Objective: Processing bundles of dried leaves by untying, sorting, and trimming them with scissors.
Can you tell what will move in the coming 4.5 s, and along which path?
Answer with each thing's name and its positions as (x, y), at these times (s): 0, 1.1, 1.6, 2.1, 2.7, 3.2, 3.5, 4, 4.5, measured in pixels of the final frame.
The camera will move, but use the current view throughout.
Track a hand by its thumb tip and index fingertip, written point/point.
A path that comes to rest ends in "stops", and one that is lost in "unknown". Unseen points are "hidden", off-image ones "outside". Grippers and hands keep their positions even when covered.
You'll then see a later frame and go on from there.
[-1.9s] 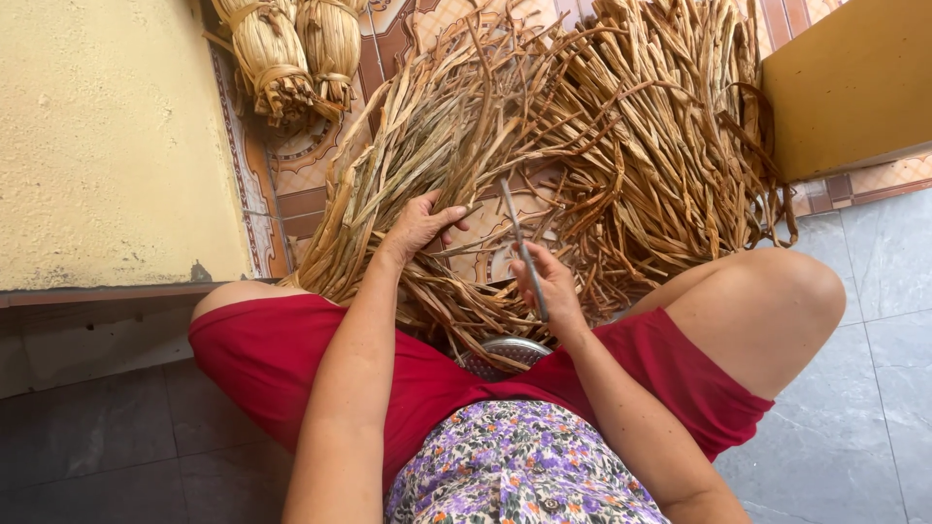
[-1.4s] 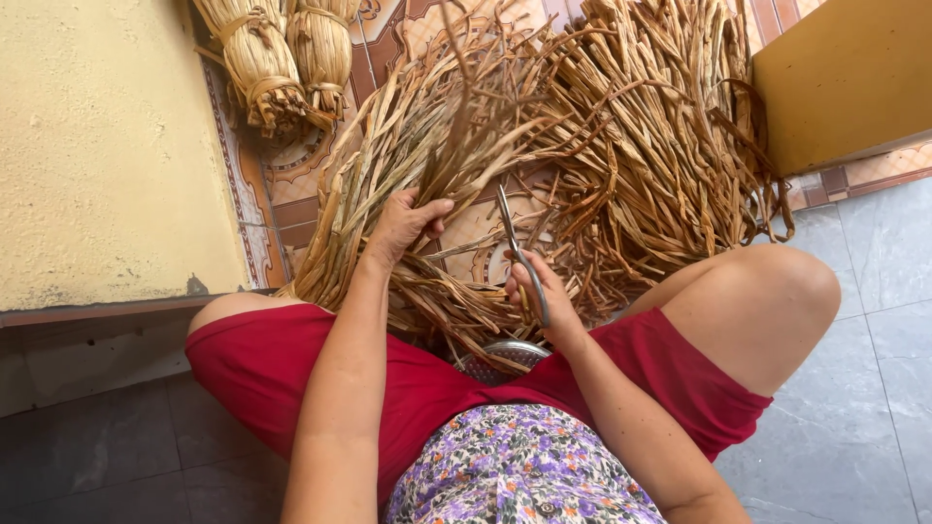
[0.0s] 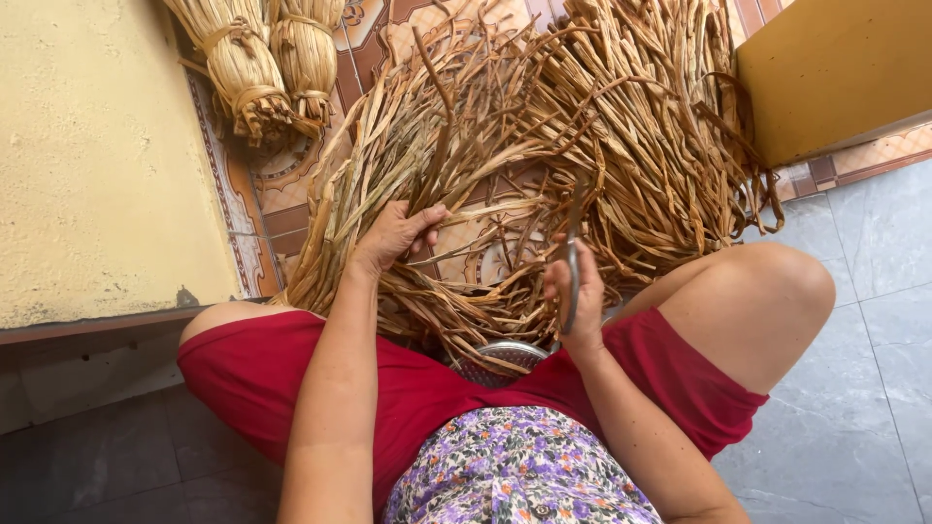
metal scissors: (572, 250) (565, 237) (567, 241) (564, 240) (564, 238) (573, 251) (522, 266) (521, 266) (531, 270)
handful of dried leaf stalks: (434, 186) (451, 201) (450, 202) (449, 205) (449, 203) (446, 197) (449, 199) (454, 206) (455, 207)
left hand: (442, 208)/(446, 220) (460, 231)/(471, 227) (461, 232)/(469, 228) (458, 240)/(459, 239) (456, 235)/(459, 233) (451, 224)/(459, 219) (456, 217)/(471, 213) (465, 234)/(460, 245) (467, 233)/(460, 245)
right hand: (566, 257)/(562, 241) (561, 243)/(548, 236) (552, 249)/(551, 239) (552, 244)/(551, 228) (542, 247)/(546, 234) (557, 256)/(564, 238) (514, 279)/(515, 258) (511, 281)/(511, 262) (515, 289)/(522, 262)

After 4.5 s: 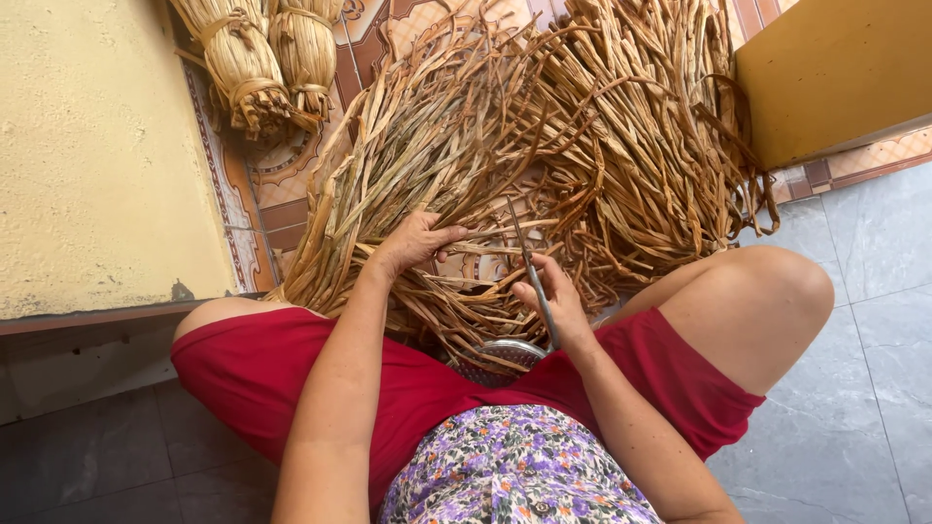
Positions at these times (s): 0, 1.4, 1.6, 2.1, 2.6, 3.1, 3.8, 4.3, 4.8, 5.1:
metal scissors: (530, 268) (511, 282) (512, 277) (514, 270) (549, 269) (582, 257) (535, 273) (571, 253) (527, 242) (528, 270)
handful of dried leaf stalks: (454, 204) (463, 217) (465, 220) (461, 228) (467, 229) (474, 227) (461, 247) (476, 278) (457, 316) (458, 316)
pile of brown leaf trimmings: (580, 268) (580, 268) (580, 268) (580, 268) (580, 268) (580, 268) (580, 268) (580, 268) (556, 252) (569, 256)
left hand: (466, 230)/(459, 242) (454, 204)/(468, 215) (460, 206)/(469, 217) (465, 217)/(466, 232) (466, 216)/(469, 225) (481, 223)/(493, 206) (469, 249)/(490, 234) (498, 285)/(488, 259) (450, 296)/(451, 294) (456, 268)/(457, 267)
right hand: (514, 287)/(521, 260) (496, 308)/(515, 269) (494, 296)/(511, 261) (499, 287)/(505, 266) (529, 282)/(542, 262) (559, 267)/(559, 259) (531, 291)/(521, 275) (549, 260)/(550, 255) (512, 252)/(514, 249) (517, 267)/(528, 258)

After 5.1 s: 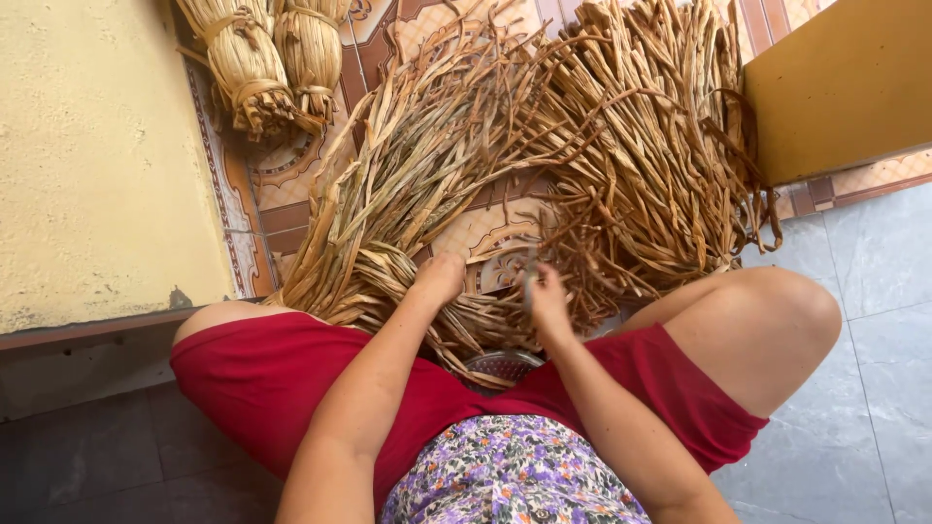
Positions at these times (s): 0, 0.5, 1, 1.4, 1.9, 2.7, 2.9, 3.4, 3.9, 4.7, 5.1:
metal scissors: (530, 277) (469, 323) (467, 325) (476, 311) (504, 299) (480, 291) (487, 288) (534, 273) (564, 276) (520, 283) (518, 282)
handful of dried leaf stalks: hidden (424, 205) (482, 275) (459, 238) (423, 192) (418, 195) (419, 193) (462, 192) (465, 203) stops
left hand: (458, 273)/(458, 271) (431, 229)/(429, 218) (475, 307)/(479, 280) (473, 264)/(474, 226) (436, 204)/(440, 203) (424, 200)/(430, 196) (425, 199)/(432, 195) (473, 217)/(480, 211) (478, 232)/(484, 225) (475, 233)/(476, 225) (475, 236)/(476, 228)
right hand: (519, 274)/(530, 264) (463, 340)/(458, 321) (462, 340)/(454, 320) (475, 328)/(471, 304) (497, 329)/(510, 282) (473, 309)/(479, 284) (480, 304)/(478, 289) (529, 287)/(524, 266) (549, 288)/(554, 261) (508, 314)/(524, 272) (507, 314)/(524, 272)

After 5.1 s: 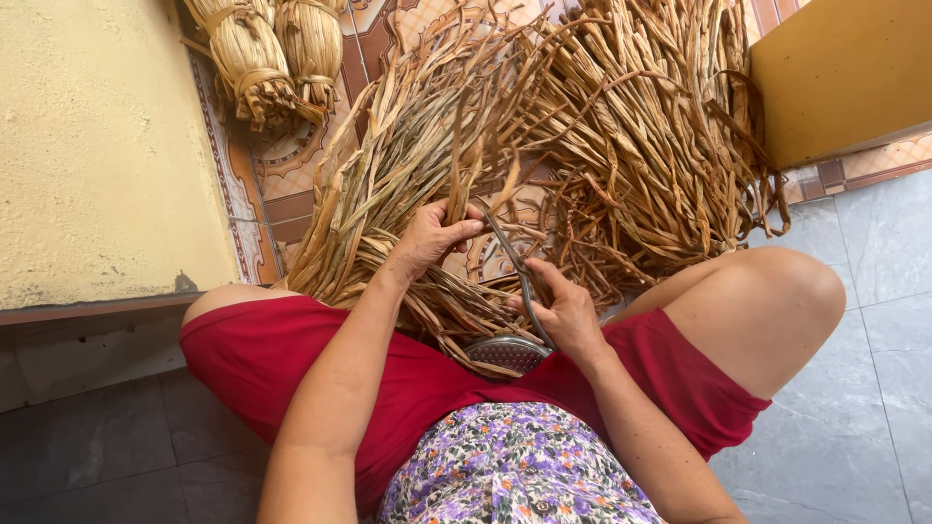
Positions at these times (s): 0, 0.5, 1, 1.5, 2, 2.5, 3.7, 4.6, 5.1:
metal scissors: (521, 271) (527, 272) (540, 276) (550, 269) (596, 254) (573, 263) (532, 267) (517, 231) (544, 248)
handful of dried leaf stalks: (463, 195) (484, 209) (485, 213) (499, 238) (488, 214) (484, 209) (464, 207) (482, 310) (461, 307)
pile of brown leaf trimmings: (585, 253) (585, 253) (585, 253) (585, 253) (585, 253) (585, 253) (585, 253) (560, 249) (571, 239)
left hand: (478, 224)/(479, 217) (489, 228)/(499, 234) (479, 217)/(499, 229) (496, 243)/(506, 241) (506, 227)/(513, 212) (491, 213)/(498, 205) (472, 215)/(474, 209) (521, 334)/(503, 302) (491, 289)/(463, 282)
right hand: (510, 302)/(527, 261) (515, 299)/(524, 255) (526, 296)/(536, 263) (532, 284)/(543, 252) (578, 267)/(582, 245) (553, 283)/(561, 244) (523, 288)/(519, 259) (506, 232)/(516, 212) (539, 242)/(539, 242)

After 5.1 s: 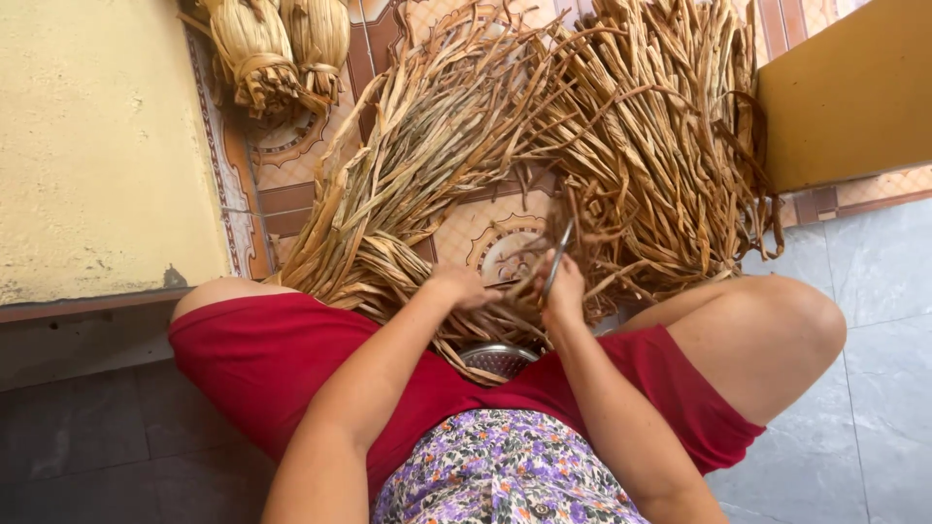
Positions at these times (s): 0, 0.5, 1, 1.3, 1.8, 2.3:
metal scissors: (556, 259) (472, 311) (496, 275) (505, 257) (514, 273) (505, 269)
handful of dried leaf stalks: (469, 311) (448, 312) hidden hidden hidden hidden
handful of dried leaf stalks: (422, 189) (432, 183) (478, 201) (481, 209) (458, 185) (463, 185)
left hand: (501, 296)/(472, 286) (454, 216)/(432, 187) (469, 227)/(452, 200) (479, 241)/(468, 235) (472, 208)/(458, 201) (460, 204)/(465, 199)
right hand: (552, 253)/(551, 252) (475, 319)/(470, 294) (495, 284)/(497, 265) (503, 263)/(507, 238) (504, 298)/(518, 264) (496, 283)/(505, 259)

